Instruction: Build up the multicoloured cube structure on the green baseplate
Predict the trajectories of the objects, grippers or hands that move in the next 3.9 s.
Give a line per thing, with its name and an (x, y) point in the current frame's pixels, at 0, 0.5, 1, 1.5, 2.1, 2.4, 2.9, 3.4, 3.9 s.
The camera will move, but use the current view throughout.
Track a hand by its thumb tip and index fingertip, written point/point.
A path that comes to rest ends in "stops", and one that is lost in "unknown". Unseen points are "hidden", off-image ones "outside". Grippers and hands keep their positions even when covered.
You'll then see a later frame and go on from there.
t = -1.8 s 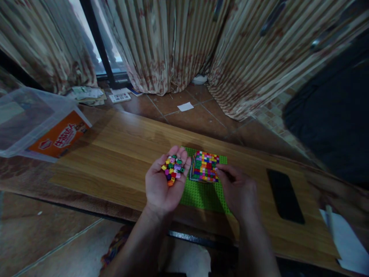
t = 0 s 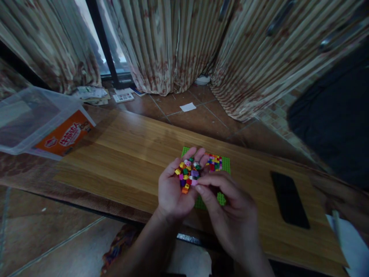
handful of small multicoloured bricks: (188, 174) (193, 178) (183, 173) (176, 170) (178, 170) (178, 171) (183, 173) (185, 173) (187, 175)
small green brick: hidden (203, 173) (232, 165) (217, 168) hidden hidden hidden hidden hidden
small white brick: hidden hidden (193, 163) (185, 160) (186, 161) (187, 161) (192, 163) (195, 163) (197, 165)
light purple brick: (195, 174) (201, 178) (191, 171) (184, 168) (186, 168) (185, 169) (191, 172) (193, 172) (195, 173)
left hand: (182, 158)/(194, 148) (190, 161)/(202, 152) (180, 158)/(189, 147) (173, 156)/(181, 146) (173, 156)/(183, 148) (174, 156)/(183, 148) (179, 158)/(189, 150) (181, 157)/(192, 146) (184, 160)/(193, 147)
right hand: (202, 184)/(198, 183) (209, 176)/(201, 169) (234, 170)/(228, 164) (218, 171)/(217, 170) (224, 168)/(222, 167) (222, 164)/(225, 160) (216, 164)/(217, 160) (199, 182)/(198, 177) (200, 181)/(200, 180)

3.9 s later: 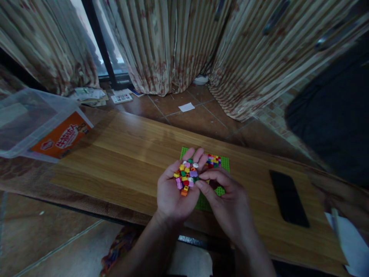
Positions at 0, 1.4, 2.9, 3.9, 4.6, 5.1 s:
handful of small multicoloured bricks: (186, 176) (177, 171) (184, 174) (190, 178) (180, 173) (181, 173)
small green brick: (196, 180) (216, 168) hidden hidden hidden hidden
small white brick: (195, 165) (186, 161) (193, 165) (228, 166) (221, 170) (220, 169)
light purple brick: (194, 174) (185, 169) (192, 174) (199, 178) (190, 172) (191, 172)
left hand: (183, 160)/(191, 148) (173, 158)/(180, 145) (180, 159)/(189, 149) (186, 162)/(198, 151) (176, 158)/(186, 147) (177, 159)/(187, 147)
right hand: (199, 182)/(199, 180) (219, 172)/(217, 170) (218, 167)/(220, 167) (230, 169)/(227, 168) (222, 172)/(221, 170) (221, 172)/(218, 168)

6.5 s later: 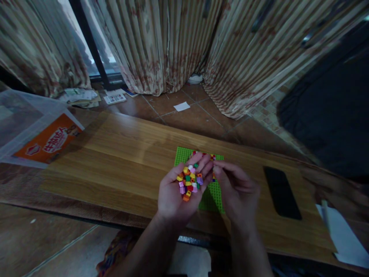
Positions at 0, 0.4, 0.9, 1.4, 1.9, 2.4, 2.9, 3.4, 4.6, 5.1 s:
handful of small multicoloured bricks: (190, 181) (188, 180) (181, 176) (175, 174) (176, 174) (176, 174) (177, 174) (185, 178) (172, 176) (172, 176)
light purple brick: (199, 180) (199, 180) (228, 169) (215, 172) hidden hidden hidden hidden hidden hidden
left hand: (185, 162)/(199, 153) (184, 162)/(198, 152) (178, 161)/(189, 149) (171, 159)/(182, 147) (171, 159)/(182, 147) (172, 159)/(181, 147) (172, 158)/(183, 146) (182, 161)/(195, 152) (170, 161)/(176, 156) (170, 161)/(177, 157)
right hand: (217, 169)/(215, 166) (204, 185)/(197, 175) (225, 175)/(226, 167) (217, 173)/(214, 171) (221, 169)/(219, 166) (216, 166)/(215, 163) (215, 167)/(215, 163) (212, 175)/(210, 169) (215, 177)/(221, 176) (211, 174)/(216, 174)

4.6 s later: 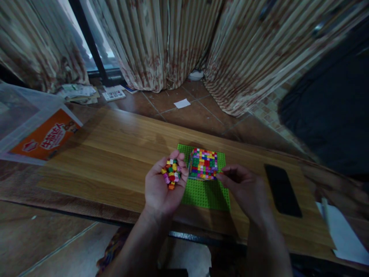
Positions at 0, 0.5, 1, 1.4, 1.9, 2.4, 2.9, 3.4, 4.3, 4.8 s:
handful of small multicoloured bricks: (171, 173) (172, 173) (171, 173) (172, 173) (173, 173) (175, 174) (175, 174) (183, 175) (186, 178) (181, 176)
small pink brick: hidden hidden hidden hidden hidden hidden hidden hidden (199, 174) (227, 167)
left hand: (170, 159)/(176, 154) (170, 159)/(176, 154) (170, 159)/(176, 154) (170, 159)/(176, 154) (172, 159)/(177, 154) (173, 160)/(180, 155) (174, 161)/(181, 156) (180, 158)/(189, 151) (183, 161)/(195, 149) (178, 160)/(189, 148)
right hand: (216, 174)/(221, 173) (211, 171)/(216, 172) (223, 165)/(222, 171) (213, 167)/(216, 170) (212, 168)/(218, 170) (212, 168)/(216, 171) (225, 164)/(218, 171) (212, 178)/(212, 177) (201, 180)/(195, 171) (223, 170)/(226, 167)

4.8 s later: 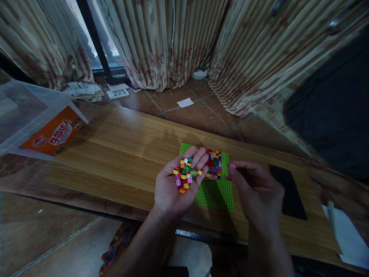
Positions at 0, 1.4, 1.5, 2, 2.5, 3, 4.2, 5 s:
handful of small multicoloured bricks: (185, 175) (177, 171) (178, 171) (177, 171) (178, 171) (182, 172) (175, 174) (169, 171)
small pink brick: (232, 166) (217, 170) (217, 170) hidden hidden hidden hidden hidden
small orange brick: (182, 191) (175, 187) (176, 187) (176, 187) (176, 187) (179, 188) (173, 194) (225, 167)
left hand: (183, 158)/(194, 147) (175, 157)/(182, 146) (175, 157)/(182, 146) (174, 156)/(184, 149) (175, 156)/(184, 149) (178, 156)/(188, 147) (172, 159)/(181, 154) (168, 158)/(173, 151)
right hand: (228, 169)/(230, 166) (219, 172)/(216, 170) (219, 172)/(216, 170) (220, 166)/(221, 162) (217, 167)/(220, 162) (230, 164)/(229, 162) (179, 204)/(169, 203) (228, 170)/(226, 167)

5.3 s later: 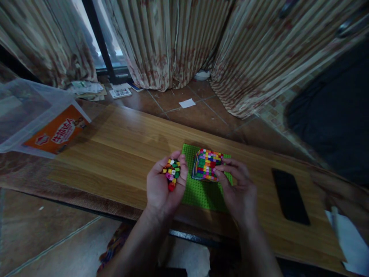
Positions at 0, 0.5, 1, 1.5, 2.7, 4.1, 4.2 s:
handful of small multicoloured bricks: (172, 173) (174, 173) (182, 176) (186, 173) (182, 176) stops
small pink brick: hidden hidden hidden hidden (229, 166) (214, 168) hidden
left hand: (171, 159)/(176, 154) (172, 159)/(179, 154) (180, 158)/(190, 152) (184, 160)/(198, 152) (180, 161)/(188, 152) (175, 158)/(182, 152) (176, 158)/(185, 151)
right hand: (220, 171)/(217, 170) (218, 169)/(218, 169) (222, 170)/(222, 168) (185, 188)/(183, 180) (228, 171)/(228, 165) (217, 170)/(216, 169) (216, 173)/(215, 169)

